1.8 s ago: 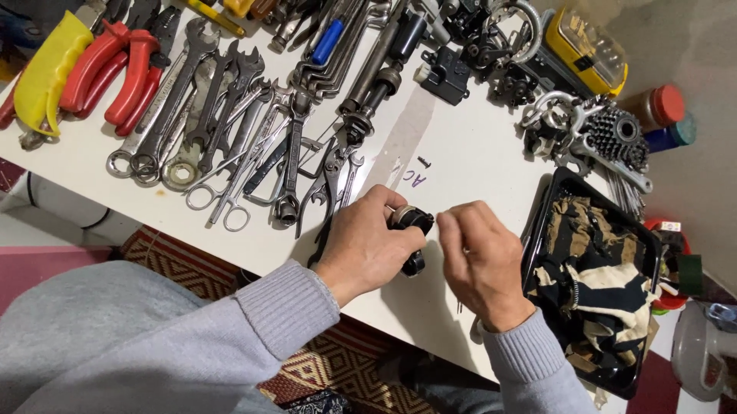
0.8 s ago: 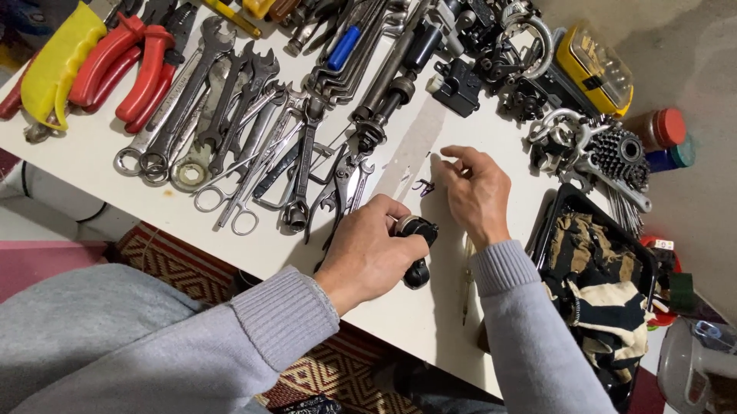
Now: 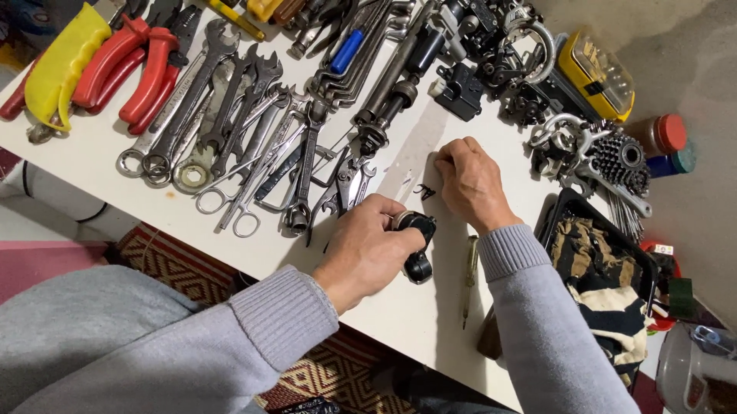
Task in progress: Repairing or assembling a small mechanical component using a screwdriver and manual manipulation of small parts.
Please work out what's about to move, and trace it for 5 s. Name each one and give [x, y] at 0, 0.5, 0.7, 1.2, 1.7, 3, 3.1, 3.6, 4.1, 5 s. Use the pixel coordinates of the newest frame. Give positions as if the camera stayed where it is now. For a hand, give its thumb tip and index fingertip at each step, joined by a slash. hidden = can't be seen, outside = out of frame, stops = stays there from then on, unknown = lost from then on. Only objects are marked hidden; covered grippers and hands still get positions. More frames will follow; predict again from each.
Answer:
black bicycle bell with clamp: [416, 240] [417, 240] [419, 238] [439, 250] [480, 272] [481, 271] [480, 271] stops
slim clear-handled screwdriver: [470, 277] [470, 277] [470, 277] [470, 277] [470, 277] [470, 277] [470, 277] [470, 277] [470, 277] [472, 261]
left hand: [414, 240]/[403, 224] [416, 241]/[407, 224] [416, 239]/[407, 223] [439, 251]/[426, 231] [488, 273]/[471, 250] [487, 273]/[467, 242] [487, 274]/[468, 244] [484, 278]/[465, 248] [481, 274]/[460, 248] [481, 273]/[458, 245]
right hand: [440, 162]/[439, 160] [450, 163]/[449, 165] [463, 176]/[463, 175] [487, 264]/[504, 251] [502, 285]/[511, 281] [498, 288]/[509, 285] [498, 288]/[509, 285] [495, 288]/[504, 282] [494, 285]/[505, 280] [473, 281]/[484, 246]

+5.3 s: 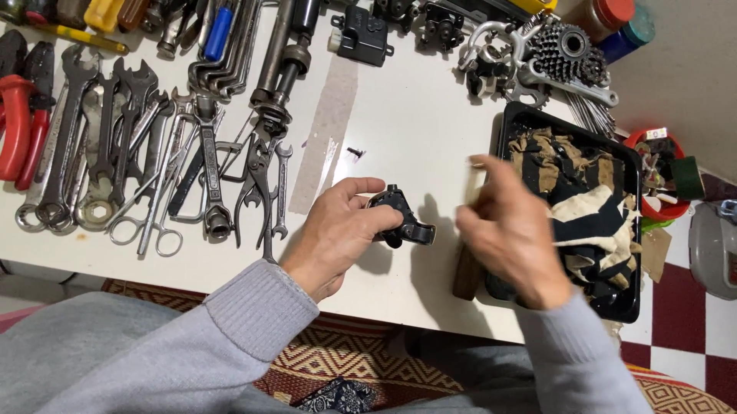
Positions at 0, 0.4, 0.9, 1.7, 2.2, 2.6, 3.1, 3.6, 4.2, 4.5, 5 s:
slim clear-handled screwdriver: [473, 193] [576, 200] [510, 225] [493, 232] [480, 240] [479, 240] [471, 247] stops
left hand: [397, 219]/[381, 190] [405, 217]/[393, 192] [409, 220]/[394, 190] [407, 219]/[394, 192] [404, 223]/[394, 195] stops
right hand: [459, 213]/[468, 160] [553, 200]/[636, 169] [486, 233]/[545, 207] [471, 235]/[515, 218] [472, 241]/[487, 237] [472, 240]/[483, 230] [473, 246]/[475, 237] [475, 246]/[477, 234] [466, 254]/[473, 229] [473, 247]/[477, 226] [471, 246]/[481, 225]

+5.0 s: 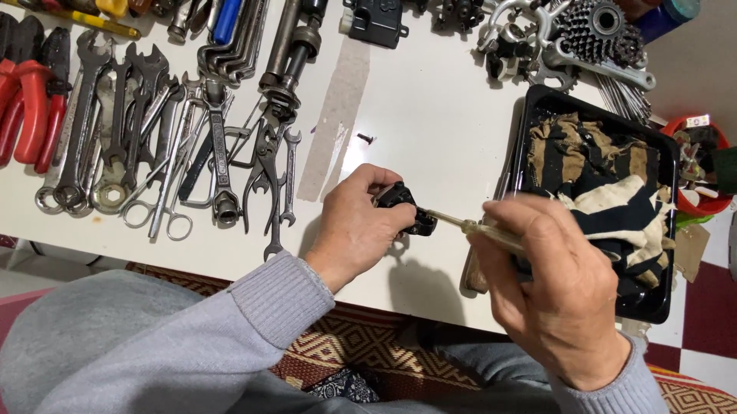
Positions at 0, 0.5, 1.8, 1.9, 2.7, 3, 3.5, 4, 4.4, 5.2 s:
left hand: [409, 212]/[400, 185] [408, 214]/[404, 188] [406, 213]/[402, 188] [405, 213]/[402, 188] [403, 206]/[397, 180] [413, 203]/[406, 175] [415, 206]/[415, 172] [415, 204]/[415, 172] [411, 203]/[412, 175] [408, 205]/[409, 178]
right hand: [482, 233]/[492, 211] [477, 233]/[489, 216] [474, 233]/[493, 220] [473, 233]/[492, 219] [473, 239]/[475, 228] [495, 235]/[496, 237] [497, 231]/[497, 232] [495, 234]/[496, 235] [489, 234]/[488, 239] [482, 227]/[495, 226]

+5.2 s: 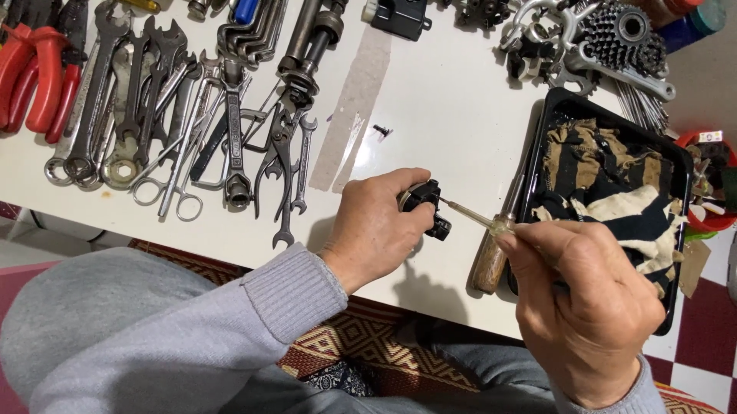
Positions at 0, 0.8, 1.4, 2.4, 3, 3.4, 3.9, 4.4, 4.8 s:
slim clear-handled screwdriver: [504, 231] [502, 236] [502, 236] [501, 236] [504, 235] [496, 235] [493, 232] [484, 233] [491, 238]
right hand: [507, 232]/[521, 232] [503, 243]/[514, 231] [498, 245]/[512, 228] [492, 249]/[514, 232] [505, 243]/[522, 231] [501, 244]/[505, 237] [492, 245]/[500, 232] [487, 242]/[490, 232] [488, 247]/[506, 248]

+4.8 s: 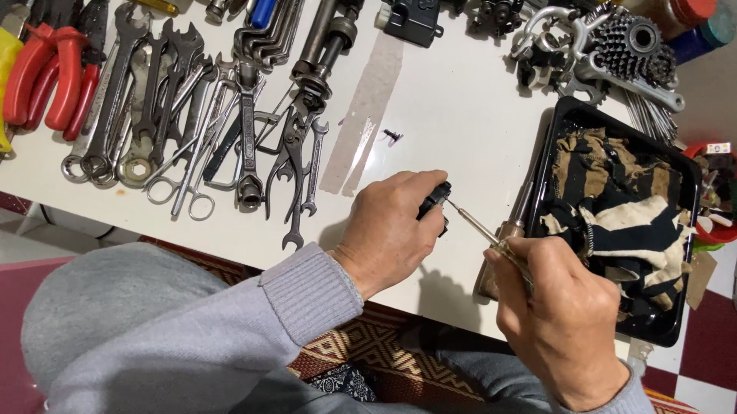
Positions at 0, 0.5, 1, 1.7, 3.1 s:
black bicycle bell with clamp: [434, 201] [433, 201] [434, 200] [439, 194] [438, 187]
slim clear-handled screwdriver: [501, 245] [494, 241] [486, 242] [491, 250] [480, 241]
right hand: [498, 253]/[516, 255] [502, 247]/[505, 240] [483, 251]/[483, 248] [473, 260]/[489, 249] [474, 246]/[482, 240]

